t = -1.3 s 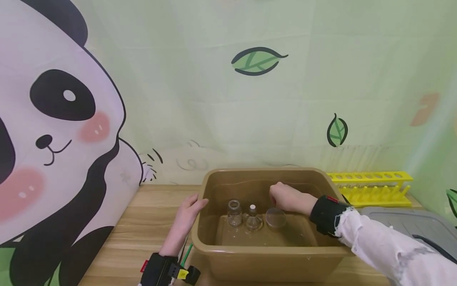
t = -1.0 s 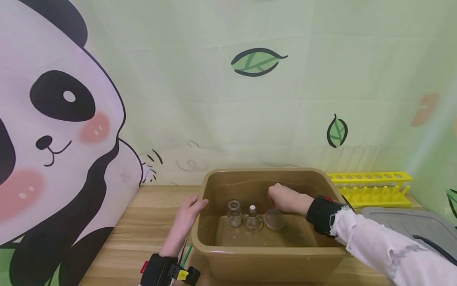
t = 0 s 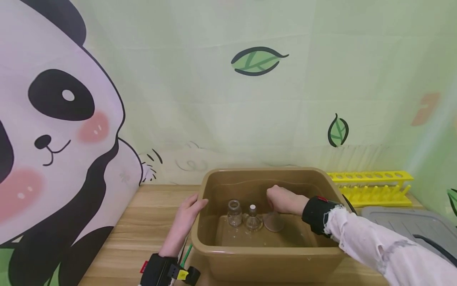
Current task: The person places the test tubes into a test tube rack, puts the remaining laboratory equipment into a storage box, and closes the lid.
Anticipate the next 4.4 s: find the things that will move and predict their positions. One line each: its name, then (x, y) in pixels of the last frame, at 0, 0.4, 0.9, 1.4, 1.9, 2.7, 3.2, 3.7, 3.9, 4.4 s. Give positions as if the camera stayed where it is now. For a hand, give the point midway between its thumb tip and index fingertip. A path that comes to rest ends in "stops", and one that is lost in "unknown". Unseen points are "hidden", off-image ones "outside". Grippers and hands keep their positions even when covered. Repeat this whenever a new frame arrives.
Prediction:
left hand: (206, 192) (206, 191) (207, 192) (207, 192) (207, 193) (194, 187) (178, 229) (181, 243) (184, 242) (186, 238)
right hand: (269, 201) (268, 201) (269, 205) (276, 177) (311, 176) (317, 178) stops

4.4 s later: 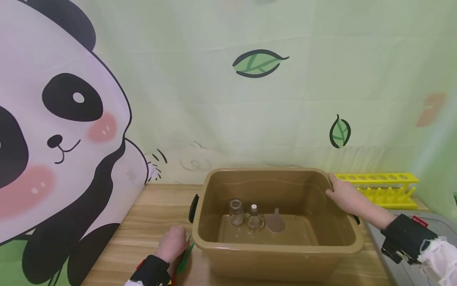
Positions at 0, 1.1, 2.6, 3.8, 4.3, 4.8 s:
metal tweezers: (186, 245) (178, 245) (174, 203) (253, 189) (267, 209) (270, 221)
left hand: (188, 235) (187, 224) (175, 186) (253, 187) (263, 198) (267, 210)

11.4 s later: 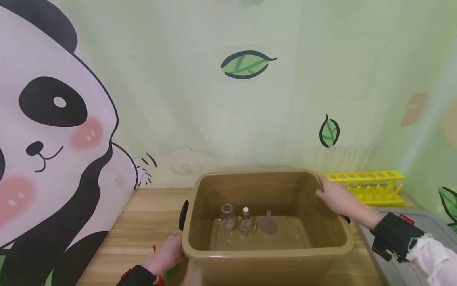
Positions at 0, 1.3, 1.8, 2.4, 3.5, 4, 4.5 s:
green plastic spoon: hidden (156, 215) (165, 191) (200, 177) (250, 216) (253, 224) (253, 235)

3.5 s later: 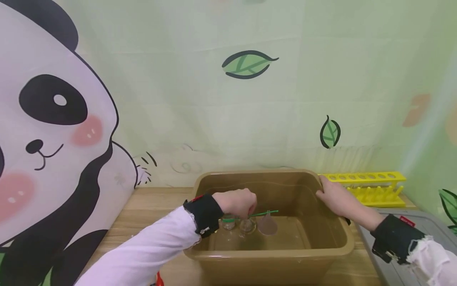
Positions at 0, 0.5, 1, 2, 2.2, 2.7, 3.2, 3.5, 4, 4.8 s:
green plastic spoon: (250, 216) (253, 224) (252, 236) (250, 249) (250, 250) hidden hidden hidden hidden hidden
left hand: (241, 208) (244, 217) (244, 226) (241, 236) (241, 238) (240, 241) (241, 243) (245, 234) (252, 216) (182, 198)

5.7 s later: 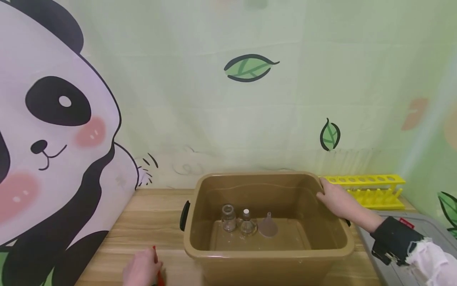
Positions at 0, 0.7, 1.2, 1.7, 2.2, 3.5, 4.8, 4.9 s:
red plastic spoon: (158, 269) (167, 266) (173, 265) (174, 264) (177, 261) (169, 197) (253, 214) (254, 218)
left hand: (163, 255) (169, 258) (174, 257) (176, 253) (178, 253) (174, 190) (245, 204) (248, 206)

